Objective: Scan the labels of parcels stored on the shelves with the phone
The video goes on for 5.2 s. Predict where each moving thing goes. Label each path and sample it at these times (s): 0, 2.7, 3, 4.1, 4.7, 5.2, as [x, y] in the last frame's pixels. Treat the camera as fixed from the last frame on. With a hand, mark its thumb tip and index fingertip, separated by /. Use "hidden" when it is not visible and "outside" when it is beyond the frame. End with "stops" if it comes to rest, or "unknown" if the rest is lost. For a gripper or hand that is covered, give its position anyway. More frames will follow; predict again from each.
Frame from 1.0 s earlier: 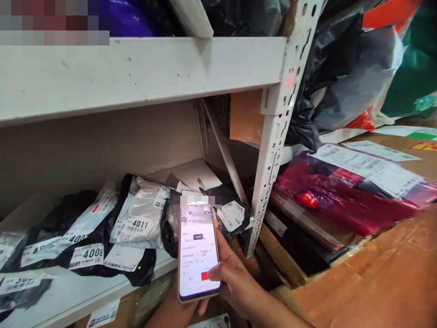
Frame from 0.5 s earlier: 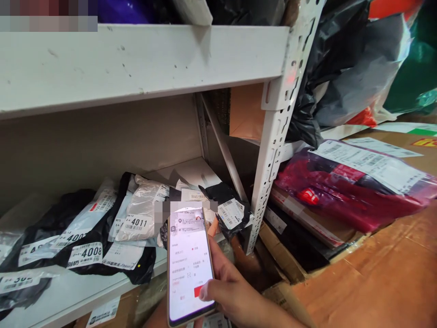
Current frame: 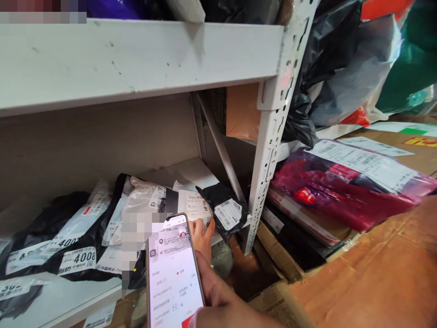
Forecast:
smartphone: [175, 276] [244, 230] [248, 234] [227, 284] [228, 281] [231, 279]
small black parcel with white label: [225, 210] [203, 199] [194, 204] [190, 205] stops
dark plastic parcel with long white label: [190, 208] [170, 219] [164, 223] [162, 208] stops
left hand: [203, 236]/[213, 219] [211, 215]/[205, 206] [200, 212]/[190, 199] [189, 228]/[181, 215] [186, 228]/[180, 215] [180, 229]/[173, 225]
right hand: outside/[172, 263] [264, 260]/[240, 204] [270, 257]/[245, 205] [249, 249]/[218, 240] [246, 249]/[215, 240] [247, 250]/[220, 239]

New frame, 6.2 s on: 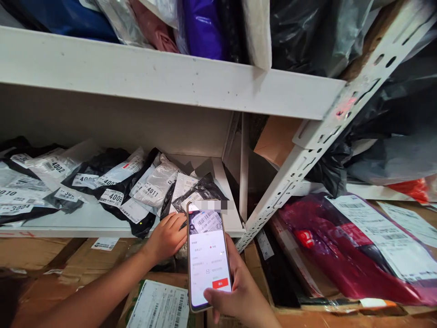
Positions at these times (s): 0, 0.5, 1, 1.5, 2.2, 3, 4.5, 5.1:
smartphone: [208, 257] [207, 260] [206, 262] [206, 265] [208, 262] [259, 250] [224, 211] [223, 271]
small black parcel with white label: [202, 194] [201, 194] [200, 195] [200, 195] [200, 195] [205, 202] [205, 200] [205, 205]
dark plastic parcel with long white label: [181, 190] [181, 190] [181, 190] [181, 190] [181, 190] [181, 190] [184, 187] [180, 201]
right hand: [201, 294]/[208, 234] [201, 302]/[207, 237] [200, 299]/[208, 235] [204, 310]/[207, 237] [212, 309]/[212, 235] [287, 288]/[269, 232] [222, 209]/[224, 205] [227, 277]/[227, 258]

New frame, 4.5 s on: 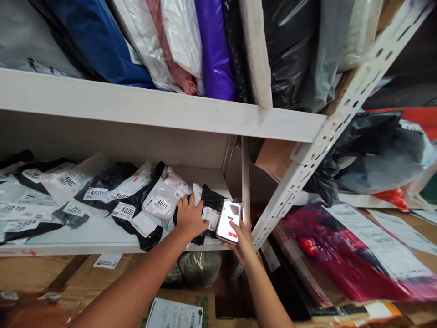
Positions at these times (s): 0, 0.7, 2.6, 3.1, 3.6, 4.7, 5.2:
smartphone: [230, 221] [236, 282] hidden hidden hidden hidden hidden
dark plastic parcel with long white label: [193, 199] [189, 212] hidden hidden hidden hidden hidden
left hand: [207, 219]/[202, 202] [191, 304]/[199, 285] unknown
right hand: [228, 220]/[229, 215] [241, 287]/[238, 268] unknown

